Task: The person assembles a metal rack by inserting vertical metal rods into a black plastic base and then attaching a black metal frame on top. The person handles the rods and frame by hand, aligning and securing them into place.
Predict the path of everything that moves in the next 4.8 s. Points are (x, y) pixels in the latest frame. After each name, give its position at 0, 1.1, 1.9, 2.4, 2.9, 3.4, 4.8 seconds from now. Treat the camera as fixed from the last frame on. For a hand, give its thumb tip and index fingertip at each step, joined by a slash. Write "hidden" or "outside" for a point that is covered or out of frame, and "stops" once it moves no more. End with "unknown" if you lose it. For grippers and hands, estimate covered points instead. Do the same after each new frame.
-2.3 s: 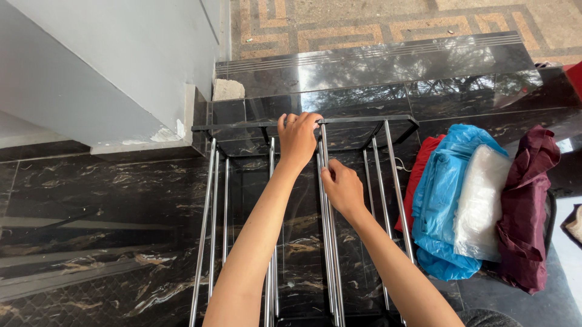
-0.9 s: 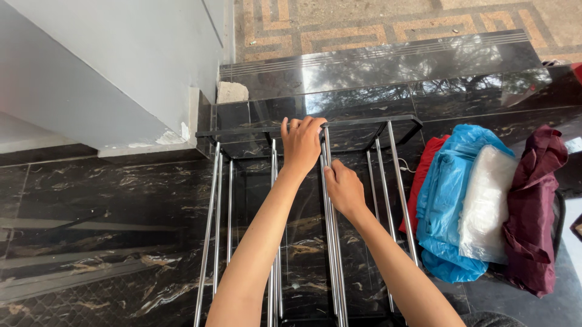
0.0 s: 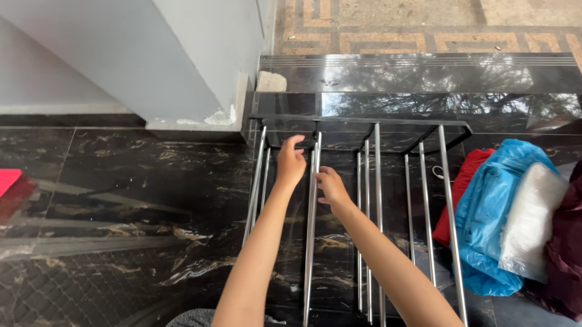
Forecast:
left hand: (296, 153)/(301, 136) (308, 145)/(311, 133) (313, 146)/(312, 133) (309, 145)/(311, 134) (311, 145)/(311, 135) (300, 144)/(304, 139) (309, 127)/(314, 124)
right hand: (318, 175)/(321, 168) (312, 181)/(307, 173) (313, 180)/(308, 172) (312, 180)/(306, 173) (312, 181)/(306, 173) (319, 167)/(314, 168) (310, 168)/(313, 179)

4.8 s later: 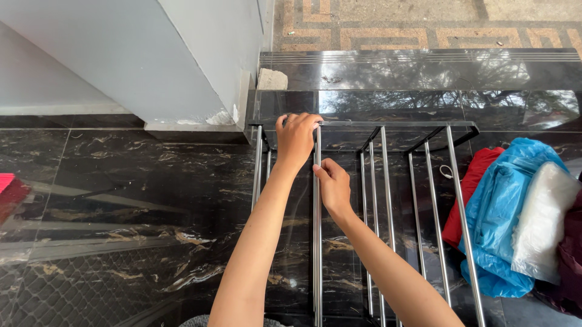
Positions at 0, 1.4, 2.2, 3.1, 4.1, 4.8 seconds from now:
left hand: (314, 123)/(319, 121) (308, 134)/(320, 118) (265, 151)/(260, 144) (266, 151)/(265, 141) (267, 153)/(265, 136) (266, 148)/(261, 130)
right hand: (316, 166)/(319, 177) (318, 163)/(323, 176) (278, 133)/(272, 111) (275, 122)/(273, 120) stops

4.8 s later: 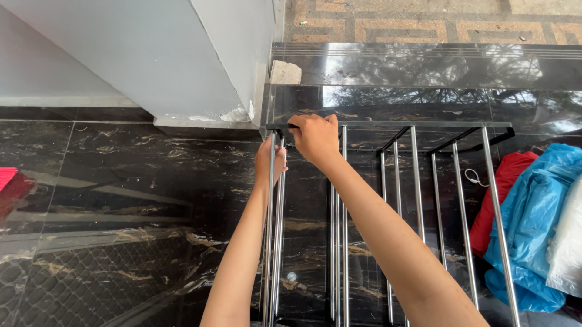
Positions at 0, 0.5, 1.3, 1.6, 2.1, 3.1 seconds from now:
left hand: (282, 150)/(277, 130) (287, 143)/(286, 135) (288, 140)/(287, 141) (272, 156)/(270, 142) (287, 160)/(279, 142) (289, 166)/(281, 145)

